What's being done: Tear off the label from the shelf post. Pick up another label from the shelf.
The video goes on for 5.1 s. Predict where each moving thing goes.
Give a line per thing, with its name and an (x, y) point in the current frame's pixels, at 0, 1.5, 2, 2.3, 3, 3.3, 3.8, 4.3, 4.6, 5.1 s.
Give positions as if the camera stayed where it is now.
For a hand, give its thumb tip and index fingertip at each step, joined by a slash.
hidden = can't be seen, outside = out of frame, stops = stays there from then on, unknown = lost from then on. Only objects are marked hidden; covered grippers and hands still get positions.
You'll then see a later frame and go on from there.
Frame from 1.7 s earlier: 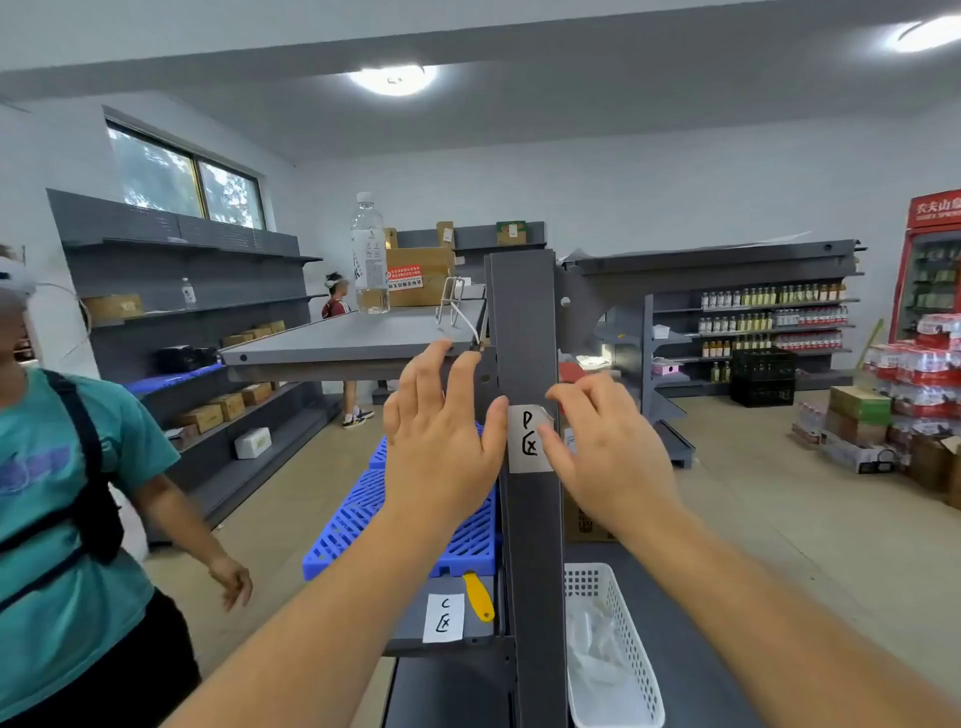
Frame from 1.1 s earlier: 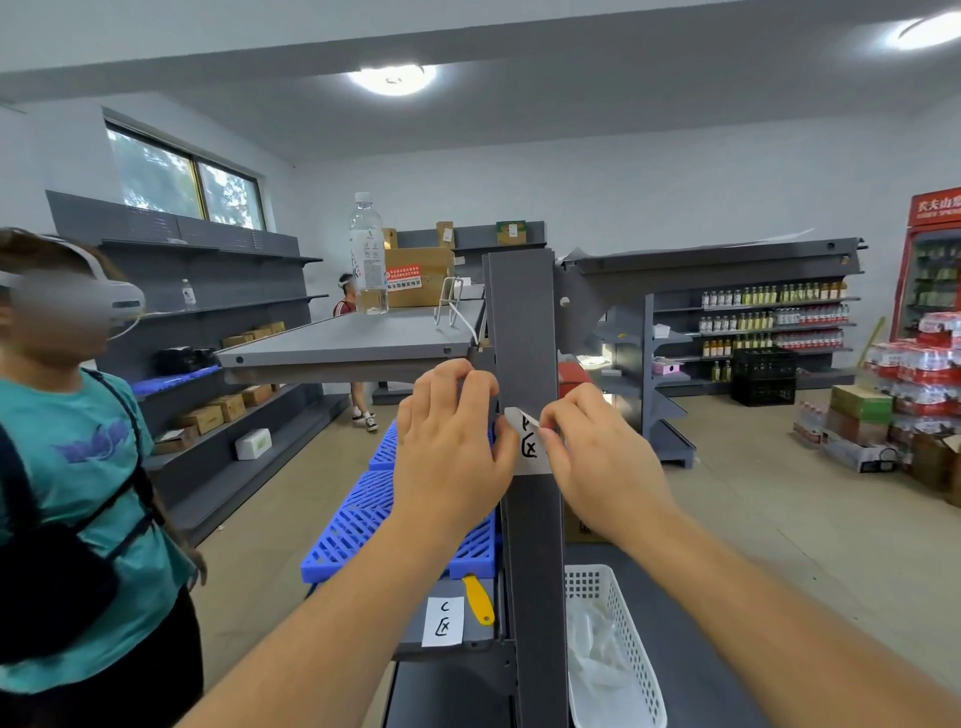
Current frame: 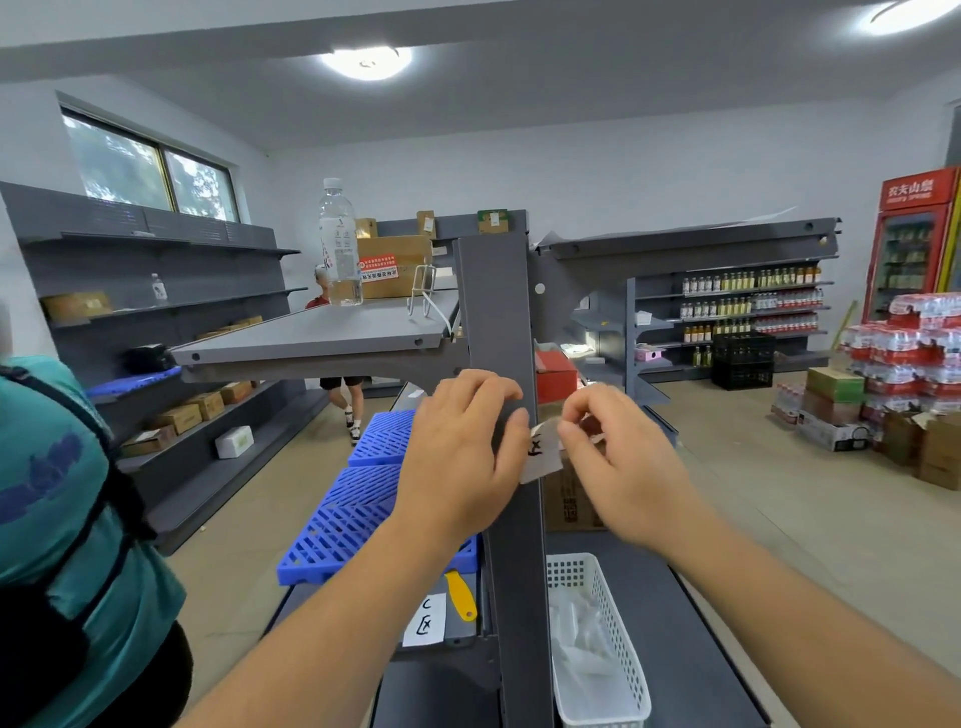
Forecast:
white label marked D区: (542, 449) (592, 440) (594, 471) (595, 486) hidden hidden hidden hidden hidden hidden
white label marked C区: (425, 620) (425, 620) (425, 620) (425, 620) (425, 620) (425, 620) (438, 615) (465, 575) (487, 540) (530, 528)
left hand: (519, 415)/(514, 401) (599, 441)/(602, 422) (584, 440)/(595, 430) (558, 453)/(570, 444) (474, 478)/(487, 479) (455, 508)/(462, 510) (447, 638)/(443, 623) (443, 596)/(446, 590) (462, 549)/(463, 546) (523, 561)/(519, 551)
right hand: (564, 423)/(564, 432) (597, 434)/(587, 430) (596, 442)/(589, 441) (599, 480)/(601, 483) (591, 576)/(578, 567) (586, 563)/(574, 566) (581, 546)/(568, 555) (575, 544)/(565, 554) (536, 545)/(527, 572) (543, 520)/(543, 546)

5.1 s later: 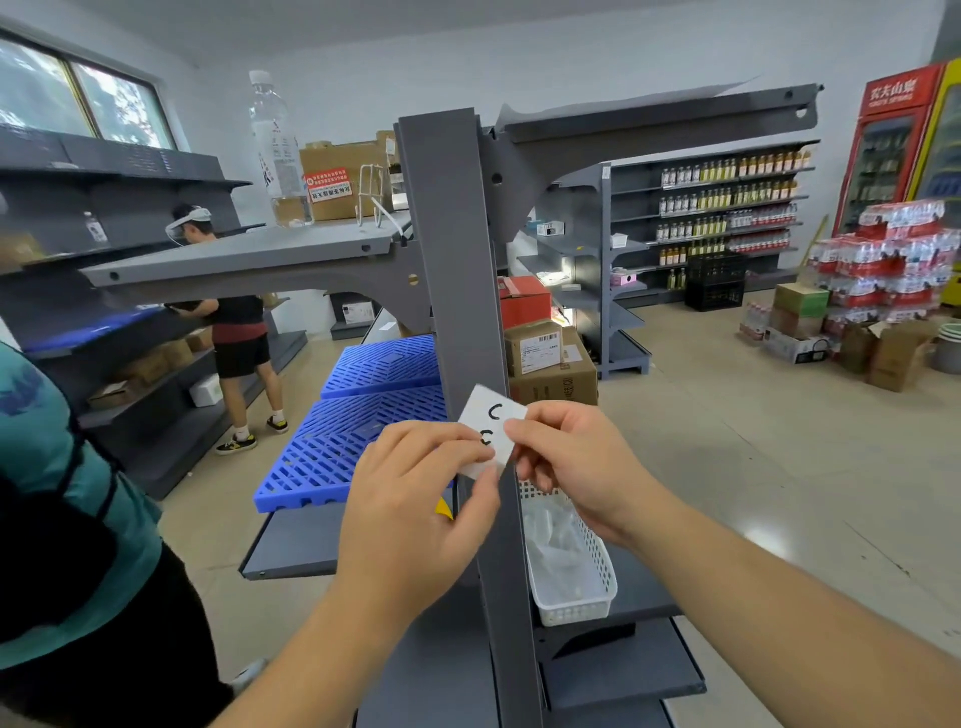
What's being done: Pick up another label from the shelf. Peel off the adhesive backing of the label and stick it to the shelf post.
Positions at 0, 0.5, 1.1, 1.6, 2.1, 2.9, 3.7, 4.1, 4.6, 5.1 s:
white label marked C区: (490, 429) (498, 434) (520, 463) (515, 453) (520, 444) (561, 426) (535, 419) (508, 416) (474, 409) (470, 401)
white label backing paper: hidden hidden hidden hidden hidden hidden (547, 427) (548, 441) (558, 538) (554, 527)
left hand: (486, 463)/(483, 455) (480, 410)/(473, 394) (516, 444)/(525, 445) (516, 440)/(521, 437) (514, 431)/(519, 423) (540, 427)/(544, 452) (491, 421)/(506, 435) (463, 421)/(478, 437) (439, 427)/(451, 442) (437, 422)/(449, 433)
right hand: (508, 426)/(508, 450) (506, 421)/(509, 442) (529, 411)/(527, 418) (556, 417)/(549, 430) (558, 421)/(550, 438) (546, 424)/(539, 439) (572, 421)/(565, 433) (577, 446)/(576, 460) (567, 518)/(582, 530) (562, 513)/(566, 519)

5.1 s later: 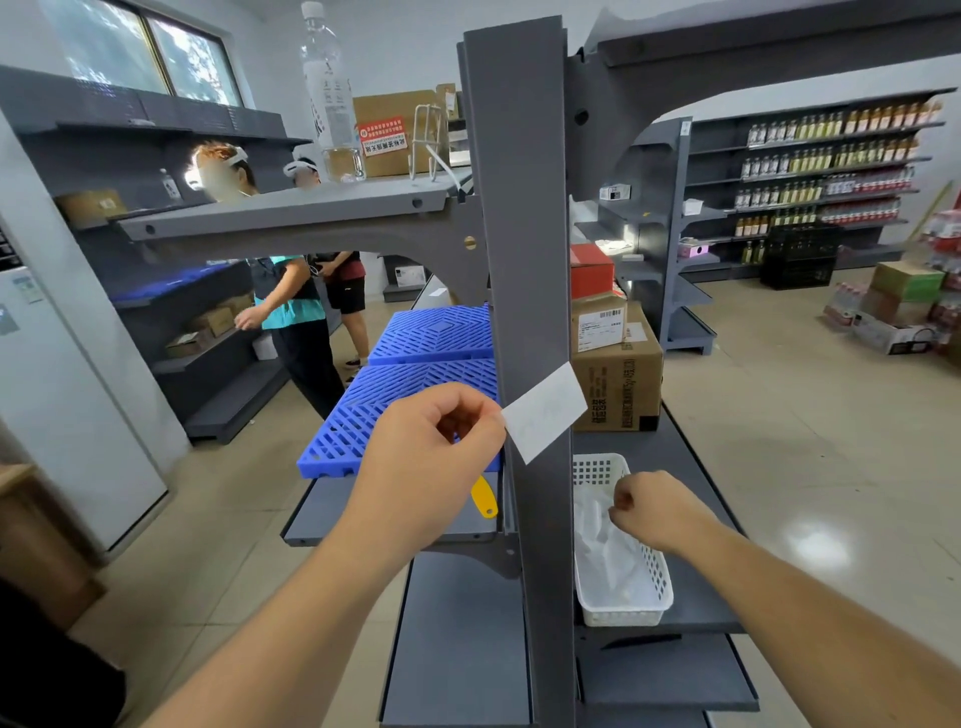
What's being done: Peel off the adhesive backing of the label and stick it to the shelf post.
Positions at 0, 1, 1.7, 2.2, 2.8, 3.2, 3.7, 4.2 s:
white label marked C区: (544, 413) (646, 444) (539, 331) (529, 287) stops
left hand: (489, 410)/(502, 426) (564, 390)/(575, 383) (504, 307)/(515, 312) (506, 271)/(513, 287) (506, 261)/(512, 283) (508, 259)/(516, 285) (505, 256)/(514, 294) (521, 242)/(487, 281)
right hand: (617, 511)/(620, 518) (623, 470)/(635, 477) (575, 314)/(573, 333) (558, 264)/(561, 289) (555, 252)/(558, 279) (555, 252)/(558, 279) (557, 249)/(560, 283) (551, 237)/(575, 277)

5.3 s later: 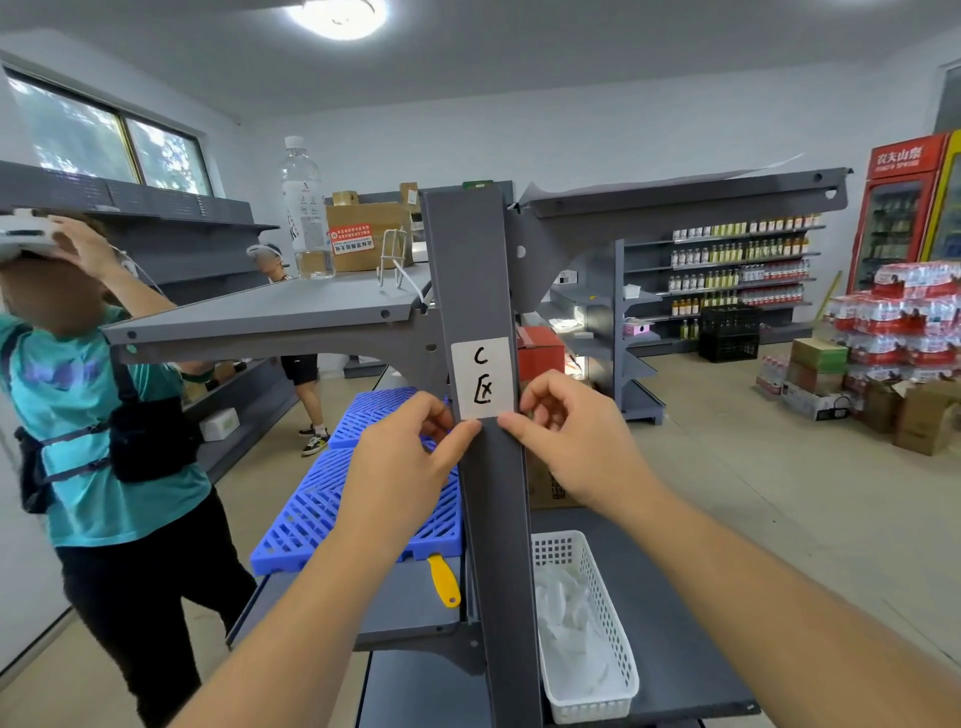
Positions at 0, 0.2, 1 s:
left hand: (473, 419)/(451, 429) (481, 408)/(451, 426) (455, 376)/(456, 414)
right hand: (505, 418)/(524, 417) (495, 412)/(524, 416) (514, 374)/(525, 413)

